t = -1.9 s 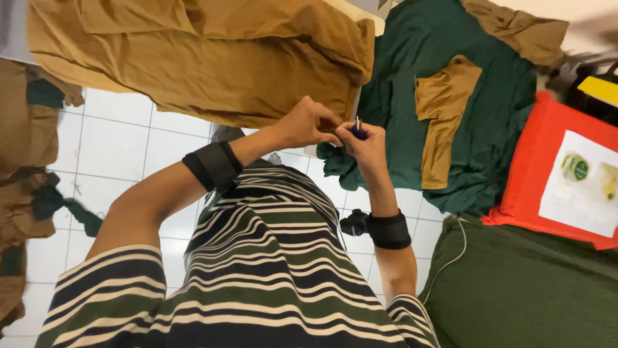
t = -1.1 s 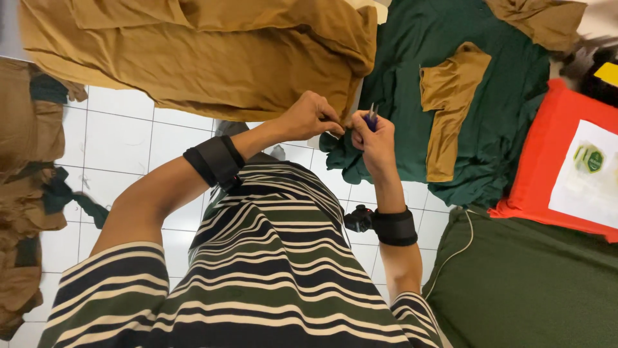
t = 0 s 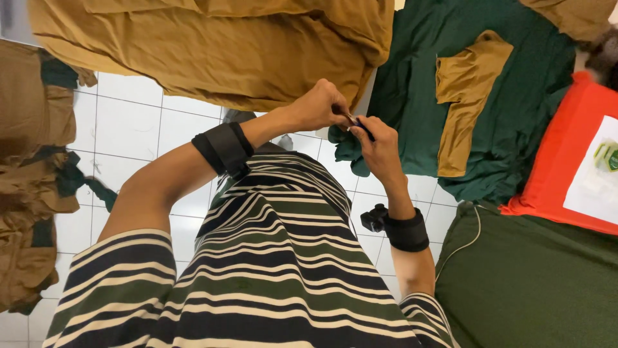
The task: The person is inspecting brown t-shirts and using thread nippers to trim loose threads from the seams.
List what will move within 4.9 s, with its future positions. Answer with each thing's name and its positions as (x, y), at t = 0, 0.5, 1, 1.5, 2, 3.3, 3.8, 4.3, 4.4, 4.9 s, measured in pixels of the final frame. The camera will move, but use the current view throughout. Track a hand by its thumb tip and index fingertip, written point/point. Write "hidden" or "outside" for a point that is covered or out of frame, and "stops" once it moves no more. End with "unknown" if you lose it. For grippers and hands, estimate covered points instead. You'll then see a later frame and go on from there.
brown t-shirt: (222, 43) (218, 47) (219, 48) (223, 48) (223, 46) (226, 43) (224, 44) (257, 30) stops
blue thread nippers: (361, 127) (363, 127) (364, 127) (364, 128) (365, 128) (363, 115) (376, 117) (424, 91) (428, 81) (230, 25)
left hand: (347, 122)/(349, 117) (344, 124)/(348, 117) (345, 123)/(346, 116) (347, 123)/(347, 115) (346, 120)/(349, 113) (343, 112)/(362, 84) (338, 148)/(365, 111) (214, 111)/(205, 107) (188, 104)/(178, 103) outside
right hand: (353, 128)/(357, 118) (354, 129)/(357, 120) (354, 128)/(358, 117) (354, 130)/(359, 121) (353, 130)/(357, 119) (362, 121)/(368, 109) (361, 113)/(365, 126) (401, 83)/(414, 93) (402, 74)/(417, 86) (210, 33)/(230, 32)

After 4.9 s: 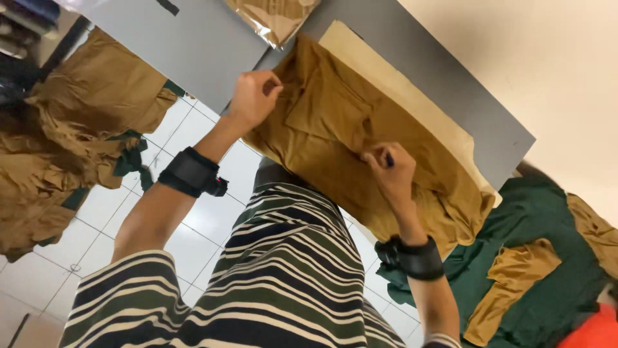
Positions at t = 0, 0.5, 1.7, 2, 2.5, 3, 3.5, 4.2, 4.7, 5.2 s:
brown t-shirt: (367, 145) (367, 145) (343, 144) (359, 149) (373, 149) (373, 157) (370, 170) (348, 167) (370, 184) (353, 173)
blue thread nippers: (387, 159) (319, 76) (342, 219) (342, 198) (388, 209) (383, 218) (405, 223) (380, 198) (329, 152) (378, 168)
left hand: (282, 88)/(278, 85) (281, 60)/(279, 55) (261, 154)/(268, 147) (279, 187)/(294, 179) (343, 205)/(345, 195) (328, 102)/(310, 94) (340, 133)/(334, 101) (294, 134)/(293, 129) (303, 159)/(295, 139) (291, 120)/(298, 117)
right hand: (367, 155)/(385, 163) (307, 71)/(314, 76) (329, 210)/(338, 211) (324, 194)/(342, 192) (376, 204)/(387, 207) (372, 217)/(380, 220) (401, 226)/(398, 224) (355, 190)/(367, 185) (308, 151)/(315, 148) (359, 163)/(360, 169)

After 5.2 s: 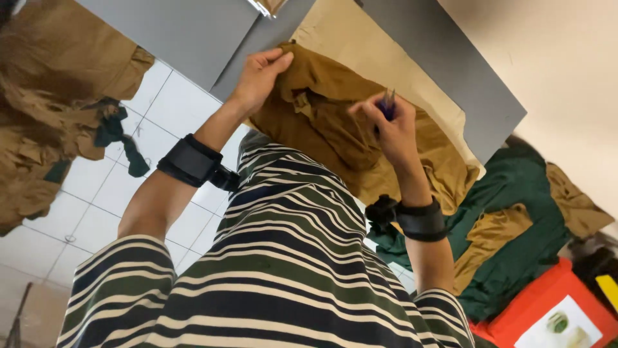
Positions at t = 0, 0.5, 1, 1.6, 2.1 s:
brown t-shirt: (352, 126) (345, 122) (345, 122) (352, 118) (326, 88)
blue thread nippers: (388, 105) (410, 187) (422, 230) (452, 186) (390, 204)
left hand: (289, 57)/(297, 55) (287, 46)/(285, 11) (374, 109)/(377, 95) (326, 53)/(335, 52) (344, 134)/(359, 108)
right hand: (368, 101)/(369, 108) (319, 277)/(319, 282) (418, 216)/(414, 218) (440, 175)/(441, 178) (377, 193)/(387, 191)

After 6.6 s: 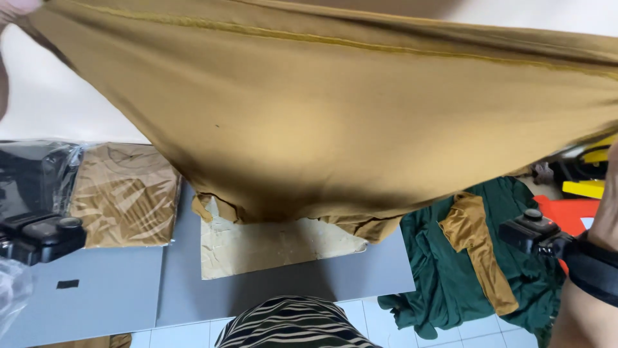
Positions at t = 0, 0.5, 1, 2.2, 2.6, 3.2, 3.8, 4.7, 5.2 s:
brown t-shirt: (319, 121) (314, 168) (294, 191) (317, 222) (310, 229) (289, 203) (280, 206) (272, 191) (267, 195)
blue thread nippers: hidden hidden hidden (341, 225) (347, 227) (341, 242) (340, 254) (294, 200) (283, 201)
left hand: (25, 4)/outside (113, 52)/(109, 41) (128, 173)/(129, 159) unknown

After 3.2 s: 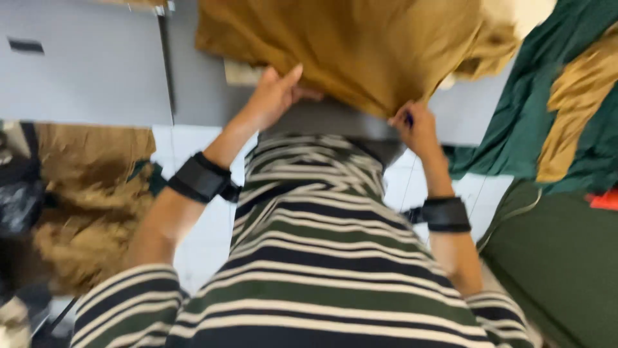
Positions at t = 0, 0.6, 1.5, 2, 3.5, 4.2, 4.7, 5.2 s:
brown t-shirt: (357, 43) (341, 44) (347, 27) (337, 35) (343, 9) (351, 7) (360, 6) (362, 8)
blue thread nippers: (408, 118) (402, 133) (383, 58) (372, 67) (372, 60) (379, 61) (379, 67) (382, 63)
left hand: (300, 71)/(313, 68) (319, 96)/(322, 90) (322, 50)/(327, 51) (314, 24)/(313, 2) (331, 48)/(334, 28) (336, 50)/(339, 33) (341, 57)/(345, 33) (342, 56)/(330, 45)
right hand: (389, 120)/(400, 120) (381, 136)/(391, 133) (342, 50)/(344, 45) (351, 60)/(375, 3) (350, 59)/(374, 39) (356, 52)/(381, 40) (360, 56)/(380, 46) (361, 57)/(387, 41)

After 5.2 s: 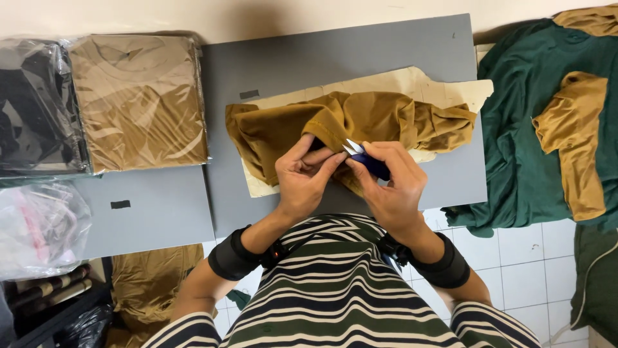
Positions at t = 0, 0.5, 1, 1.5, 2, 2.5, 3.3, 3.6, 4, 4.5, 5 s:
blue thread nippers: (368, 160) (368, 161) (369, 164) (371, 163) (370, 163) (372, 166) (368, 174) stops
left hand: (339, 157)/(328, 153) (335, 152)/(328, 144) (342, 160)/(331, 142) (340, 159)/(329, 137) (338, 158)/(329, 138) (343, 162)/(325, 146) (342, 168)/(329, 145) (343, 170)/(331, 143) (344, 171)/(332, 149) (344, 172)/(332, 155) (344, 174)/(334, 154)
right hand: (352, 159)/(366, 147) (351, 161)/(365, 146) (354, 164)/(366, 148) (355, 164)/(367, 148) (355, 165)/(368, 148) (357, 168)/(368, 150) (354, 174)/(367, 157) stops

